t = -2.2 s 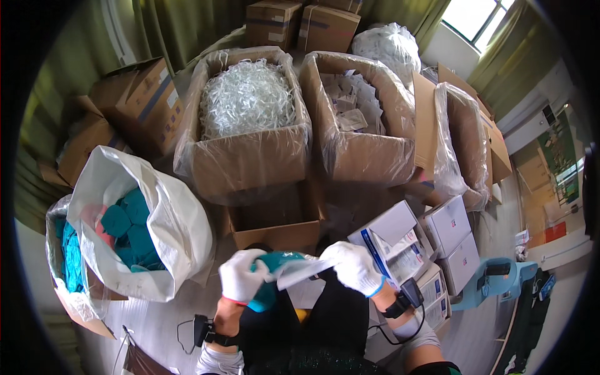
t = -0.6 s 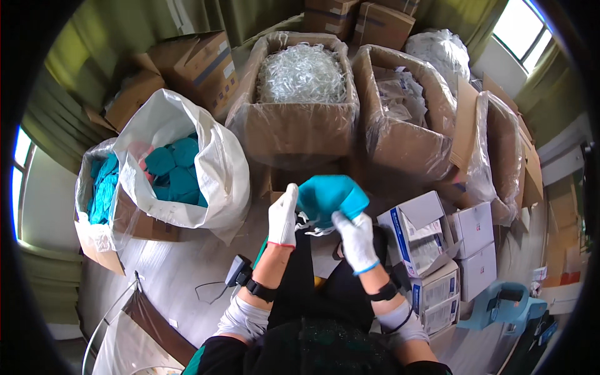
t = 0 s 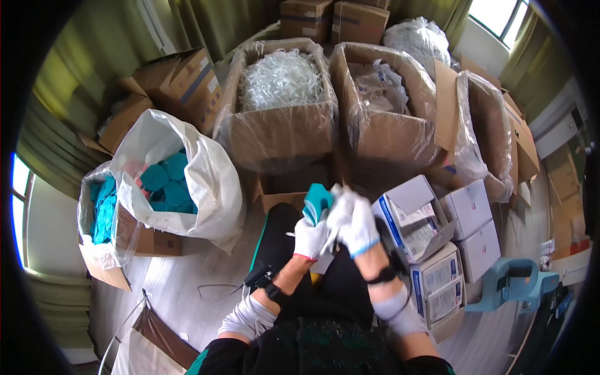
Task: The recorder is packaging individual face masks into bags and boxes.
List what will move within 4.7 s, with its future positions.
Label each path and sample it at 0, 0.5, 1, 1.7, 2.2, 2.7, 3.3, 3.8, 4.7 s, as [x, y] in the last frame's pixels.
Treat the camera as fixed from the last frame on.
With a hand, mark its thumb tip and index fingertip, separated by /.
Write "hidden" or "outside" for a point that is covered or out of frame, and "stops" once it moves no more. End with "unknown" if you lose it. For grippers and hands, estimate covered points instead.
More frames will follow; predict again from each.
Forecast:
bunch of teal face masks: [317, 202] [326, 212] [319, 208] [333, 216] [191, 177] [169, 169] stops
bunch of white elastic straps: [334, 223] [375, 173] [363, 196] [355, 185] [380, 164] [335, 181] [351, 193] [331, 198] [347, 212]
left hand: [326, 211]/[328, 214] [311, 214]/[323, 239] [306, 233]/[314, 214] [340, 226]/[338, 233] [198, 183]/[200, 184] [278, 181]/[282, 165] [339, 208]/[338, 219] [329, 206]/[328, 214] [321, 202]/[319, 224]
right hand: [334, 187]/[333, 193] [382, 178]/[362, 171] [341, 203]/[340, 197] [345, 191]/[347, 188] [401, 141]/[391, 142] [353, 138]/[344, 148] [378, 152]/[364, 158] [326, 202]/[332, 214] [366, 194]/[362, 196]

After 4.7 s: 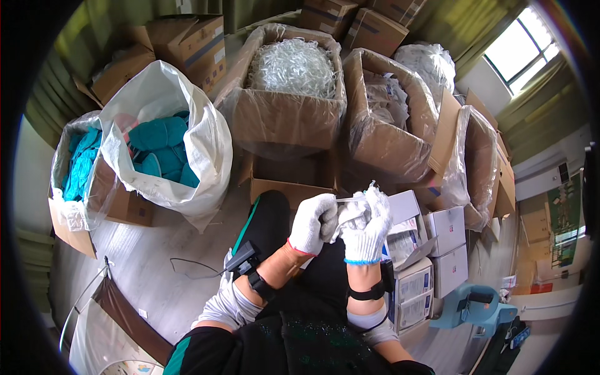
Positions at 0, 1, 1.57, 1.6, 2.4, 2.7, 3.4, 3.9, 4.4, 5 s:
bunch of white elastic straps: [352, 211] [367, 211] [368, 213] [367, 215] [386, 195] [404, 215] [380, 222] [351, 309] [383, 314] [389, 253]
left hand: [330, 197]/[324, 218] [351, 225]/[343, 216] [346, 222]/[334, 234] [344, 221]/[333, 235] [352, 238]/[338, 255] [339, 222]/[346, 226] [365, 238]/[361, 244] [330, 319]/[328, 314] [338, 319]/[325, 316] [303, 158]/[294, 168]
right hand: [372, 197]/[366, 198] [390, 186]/[386, 206] [385, 188]/[374, 203] [381, 189]/[368, 204] [389, 189]/[392, 193] [413, 192]/[413, 193] [372, 213]/[372, 208] [344, 321]/[336, 318] [377, 327]/[374, 323] [380, 256]/[377, 256]

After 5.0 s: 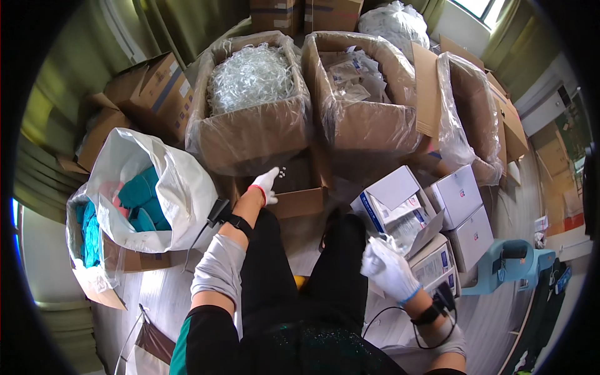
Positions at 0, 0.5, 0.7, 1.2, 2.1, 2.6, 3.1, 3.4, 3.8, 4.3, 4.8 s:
bunch of white elastic straps: [382, 248] [327, 226] [316, 229] [252, 136] hidden hidden hidden hidden hidden hidden hidden
stack of packaged teal masks: hidden hidden hidden [406, 213] [410, 211] [402, 203] [401, 195] [402, 191] [410, 199] [408, 213] [366, 240]
left hand: [277, 168]/[274, 179] [338, 239]/[323, 212] [316, 223]/[319, 216] [254, 124]/[257, 138] [384, 229]/[387, 221] [370, 210]/[370, 199] [366, 200]/[371, 184] [361, 200]/[365, 185] [372, 217]/[385, 202] [376, 222]/[385, 206] [339, 240]/[346, 215]
right hand: [372, 253]/[369, 254] [346, 205]/[322, 217] [338, 212]/[309, 219] [327, 260]/[317, 261] [387, 238]/[404, 223] [385, 215]/[394, 214] [392, 210]/[393, 206] [399, 192]/[397, 199] [393, 197]/[388, 203] [423, 237]/[417, 229] [401, 226]/[402, 215]

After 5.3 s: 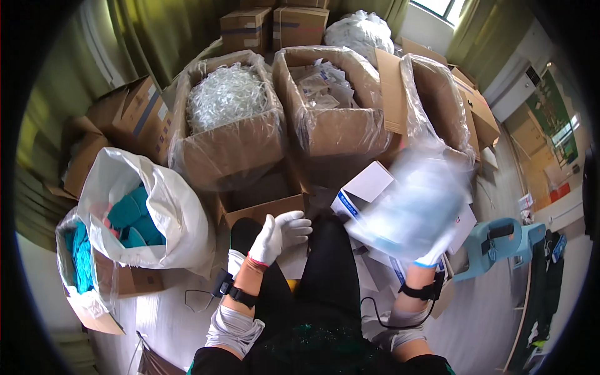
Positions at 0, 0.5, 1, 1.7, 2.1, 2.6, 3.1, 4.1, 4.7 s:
stack of packaged teal masks: [412, 204] [334, 261] [334, 257] [353, 255] [362, 276] [362, 294] [376, 276] [374, 254] [405, 246]
left hand: [269, 213]/[303, 214] [329, 243]/[325, 220] [335, 231]/[336, 229] [367, 227]/[368, 225] [372, 258]/[375, 258] [375, 275]/[373, 275] [384, 269]/[379, 266] [369, 248]/[376, 251] [397, 242]/[398, 241]
right hand: [426, 203]/[425, 198] [356, 246]/[357, 243] [340, 248]/[351, 231] [380, 235]/[381, 227] [387, 261]/[396, 250] [393, 273]/[396, 273] [392, 253]/[388, 263] [388, 243]/[388, 244] [419, 238]/[420, 243]

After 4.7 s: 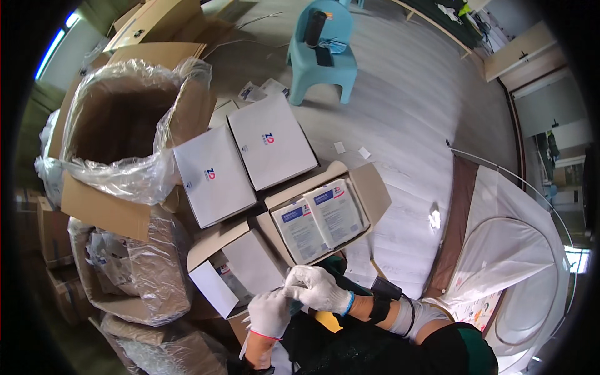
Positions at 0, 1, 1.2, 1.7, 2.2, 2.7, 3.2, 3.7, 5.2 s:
stack of packaged teal masks: [292, 306] [495, 217] [506, 196] [517, 161] [436, 17] [259, 17] [167, 41] [130, 47] [137, 119]
black-handled scissors: hidden [137, 33] [137, 33] [137, 33] [137, 33] [137, 33] [137, 33] hidden [119, 55]
left hand: [286, 300]/[284, 299] [498, 219]/[481, 212] [506, 198]/[495, 198] [516, 151]/[507, 155] [437, 28]/[423, 26] [269, 16]/[262, 29] [165, 35]/[165, 46] [128, 39]/[130, 50] [145, 100]/[129, 117]
right hand: [287, 291]/[293, 287] [505, 186]/[512, 189] [506, 170]/[510, 177] [502, 131]/[505, 137] outside outside/[184, 6] [147, 35]/[148, 32] [142, 39]/[145, 34] [135, 57]/[148, 56]

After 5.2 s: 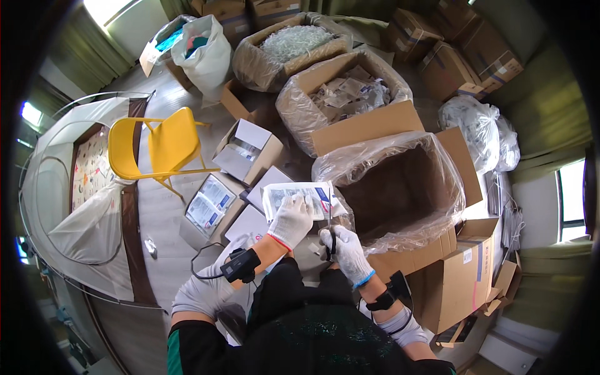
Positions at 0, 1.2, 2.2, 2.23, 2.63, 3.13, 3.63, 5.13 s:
stack of packaged teal masks: [298, 201] [288, 221] [273, 187] [272, 187] [267, 212] [298, 244] [342, 250] [403, 208]
black-handled scissors: [331, 228] [297, 272] [282, 236] [281, 235] [286, 220] [291, 206] [291, 206] hidden
left hand: [304, 214]/[307, 199] [271, 226]/[282, 219] [258, 195]/[263, 188] [260, 195]/[264, 189] [261, 220]/[263, 215] [293, 239]/[289, 239] [348, 241]/[343, 239] [374, 195]/[382, 199]
right hand: [323, 233]/[324, 240] [288, 279]/[281, 266] [278, 244]/[273, 239] [279, 242]/[275, 236] [298, 215]/[304, 213] [297, 217]/[292, 218] [347, 206]/[344, 215] [428, 225]/[439, 220]

